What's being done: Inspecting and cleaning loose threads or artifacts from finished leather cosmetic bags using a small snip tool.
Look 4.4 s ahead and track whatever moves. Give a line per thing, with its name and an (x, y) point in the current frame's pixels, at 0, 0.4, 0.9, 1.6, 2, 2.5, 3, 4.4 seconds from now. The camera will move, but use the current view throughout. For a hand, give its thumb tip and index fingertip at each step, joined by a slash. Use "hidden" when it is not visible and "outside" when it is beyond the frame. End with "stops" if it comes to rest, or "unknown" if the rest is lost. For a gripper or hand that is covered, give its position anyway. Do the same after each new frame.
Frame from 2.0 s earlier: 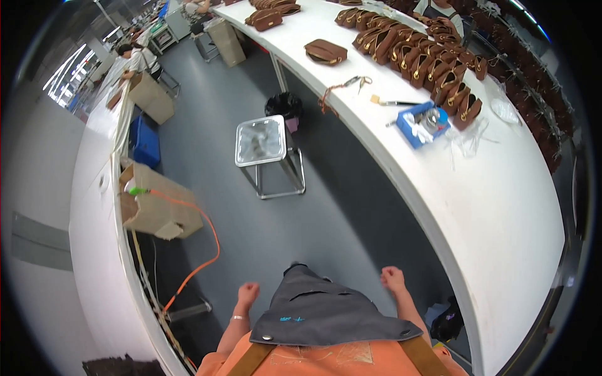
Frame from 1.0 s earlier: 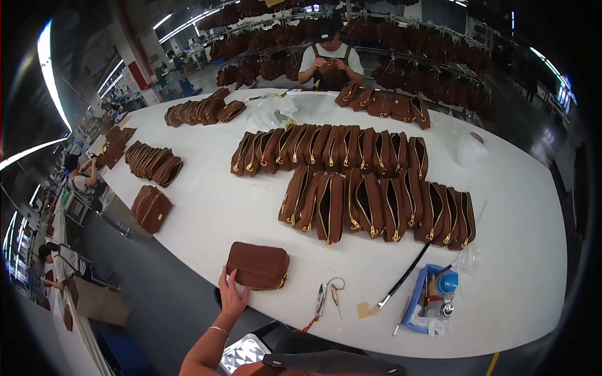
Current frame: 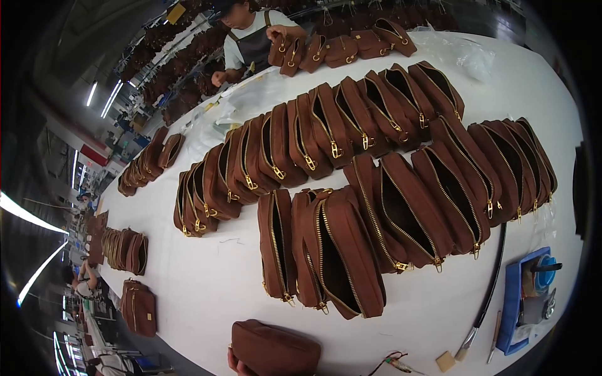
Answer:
brown leather cosmetic bag: (276, 351) (275, 351) (281, 347) (278, 351) (280, 351) (287, 343) (250, 361) outside
thread snips with braided cord: (370, 373) (370, 373) (370, 373) outside outside outside stops
left hand: (254, 363)/(241, 350) (266, 362)/(240, 348) (258, 362)/(248, 351) (255, 362)/(240, 357) outside outside/(300, 371) outside outside/(232, 375)
right hand: (387, 305)/(387, 309) (401, 295)/(401, 297) (406, 335)/(408, 335) outside outside/(336, 361) (317, 366)/(337, 346) outside/(290, 375) outside

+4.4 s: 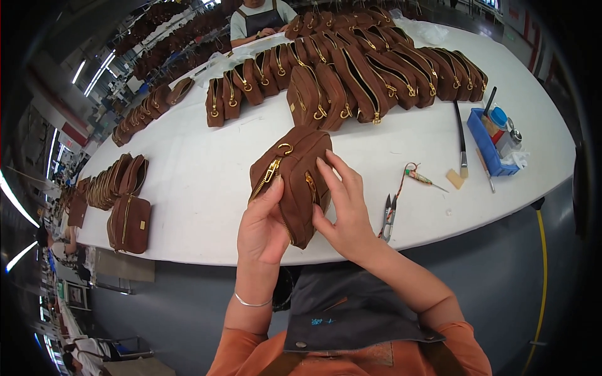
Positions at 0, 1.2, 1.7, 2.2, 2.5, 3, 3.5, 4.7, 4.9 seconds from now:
brown leather cosmetic bag: (293, 181) (303, 216) (311, 233) (304, 192) (302, 189) (297, 187) (296, 192) (299, 188) (299, 187)
left hand: (271, 179)/(281, 161) (277, 199)/(273, 187) (295, 203)/(292, 204) (266, 200)/(256, 192) (310, 230)/(305, 219) (302, 219)/(305, 212) (298, 233)/(301, 222) (319, 233)/(309, 210) (318, 232)/(308, 209)
right hand: (317, 209)/(321, 160) (300, 198)/(295, 186) (305, 185)/(301, 176) (337, 175)/(338, 159) (342, 187)/(340, 177) (344, 185)/(334, 171) (338, 197)/(333, 197) (333, 217)/(332, 211) (336, 233)/(337, 229)

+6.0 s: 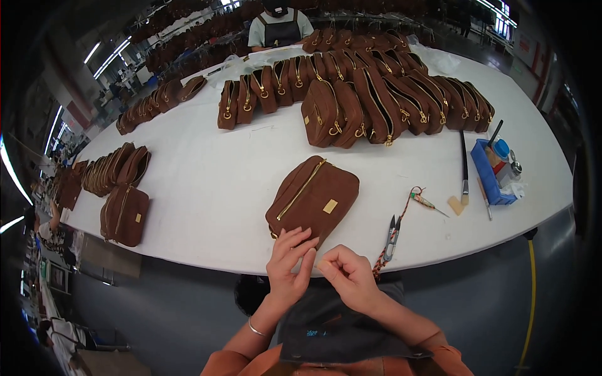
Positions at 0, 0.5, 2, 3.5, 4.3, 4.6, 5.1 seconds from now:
brown leather cosmetic bag: (312, 198) (311, 207) (323, 206) (327, 192) (312, 205) (307, 208) (305, 226)
thread snips with braided cord: (392, 236) (392, 236) (392, 236) (392, 236) (395, 235) (404, 225) (377, 220)
left hand: (315, 253)/(315, 238) (290, 287)/(292, 281) (287, 217)/(293, 221) (329, 202)/(332, 202) (253, 198)/(269, 187) (254, 206)/(270, 195) (261, 242)/(290, 240)
right hand: (322, 265)/(322, 267) (291, 287)/(284, 279) (332, 254)/(341, 221) (360, 155)/(356, 145) (396, 235)/(405, 212) (403, 230)/(406, 212) (384, 214)/(379, 197)

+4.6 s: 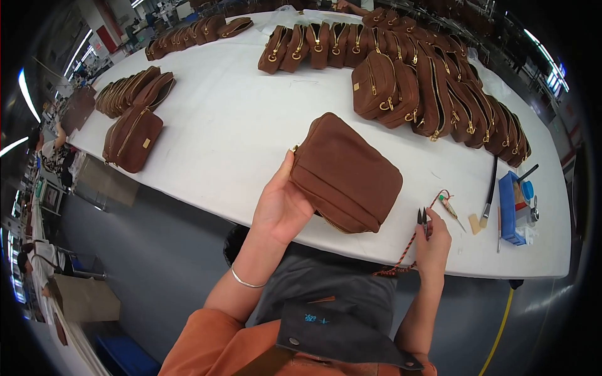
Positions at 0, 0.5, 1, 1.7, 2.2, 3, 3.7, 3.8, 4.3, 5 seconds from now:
brown leather cosmetic bag: (346, 173) (336, 191) (329, 184) (320, 181) (320, 178) (324, 179) (339, 192) (340, 193) (340, 196) (350, 196)
thread snips with braided cord: (424, 224) (409, 209) (316, 198) (289, 196) (289, 197) (336, 208) (380, 217) (392, 219) (402, 197) (407, 187)
left hand: (287, 153)/(308, 146) (281, 196)/(313, 203) (282, 205)/(282, 195) (282, 193)/(286, 199) (271, 186)/(279, 200) (273, 184)/(281, 194) (283, 202)/(280, 200) (282, 199)/(281, 196) (221, 237)/(225, 233) (344, 251)/(349, 237)
right hand: (422, 228)/(430, 211) (421, 206)/(419, 187) (319, 210)/(314, 182) (300, 199)/(312, 196) (302, 199)/(312, 197) (310, 205)/(309, 201) (372, 225)/(375, 207) (382, 228)/(385, 210) (384, 195)/(389, 194) (397, 189)/(405, 193)

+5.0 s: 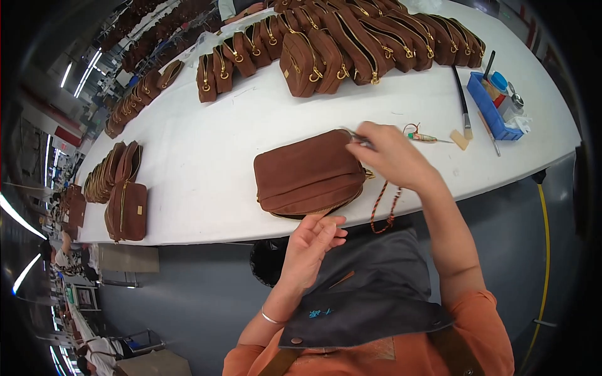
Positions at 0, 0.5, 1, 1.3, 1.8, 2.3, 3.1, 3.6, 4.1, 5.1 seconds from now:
brown leather cosmetic bag: (309, 174) (308, 167) (312, 151) (305, 154) (312, 169) (299, 174) (291, 170) (286, 179) (286, 178) (285, 170)
thread snips with braided cord: (358, 139) (353, 128) (364, 120) (374, 132) (387, 161) (382, 179) (280, 198) (319, 168) (308, 180) (281, 199)
left hand: (330, 226)/(333, 210) (355, 199)/(342, 184) (275, 148)/(305, 132) (274, 154)/(292, 144) (324, 188)/(318, 176) (317, 220)/(314, 209) (274, 203)/(287, 192) (268, 195)/(279, 191) (271, 199)/(268, 197) (271, 196)/(270, 201)
right hand: (353, 145)/(366, 145) (348, 128)/(342, 126) (346, 115)/(337, 108) (344, 133)/(341, 117) (362, 155)/(360, 136) (365, 182)/(358, 166) (287, 199)/(283, 190) (298, 179)/(304, 176) (299, 192)/(301, 169) (296, 200)/(295, 194)

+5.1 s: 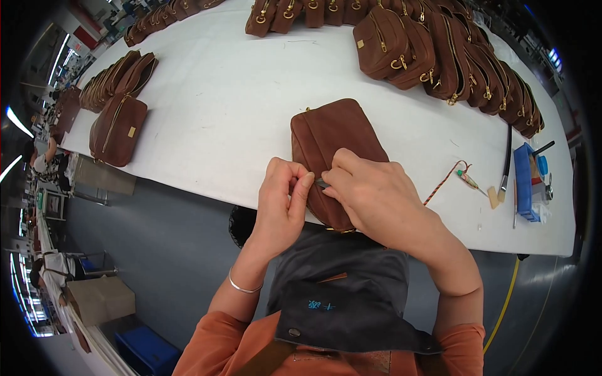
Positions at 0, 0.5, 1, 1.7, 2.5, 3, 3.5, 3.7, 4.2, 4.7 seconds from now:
brown leather cosmetic bag: (334, 150) (338, 149) (346, 163) (409, 156) (404, 141) (345, 141) (352, 150) (349, 147) (353, 135) (354, 135)
thread snips with braided cord: (324, 184) (323, 183) (409, 192) (470, 183) (462, 147) (406, 165) (417, 154) (415, 153) (429, 155) (426, 158)
left hand: (309, 175)/(305, 179) (307, 176)/(303, 178) (290, 234)/(283, 206) (416, 198)/(406, 149) (408, 163)/(396, 109) (295, 102)/(312, 87) (323, 174)/(329, 152) (348, 214)/(339, 154) (336, 147)/(353, 147) (332, 139)/(352, 136)
right hand: (341, 193)/(344, 187) (345, 190)/(345, 187) (400, 193)/(410, 161) (464, 165)/(461, 131) (450, 134)/(445, 102) (383, 166)/(386, 138) (397, 143)/(391, 146) (397, 144)/(387, 151) (414, 144)/(401, 134) (410, 146)/(401, 134)

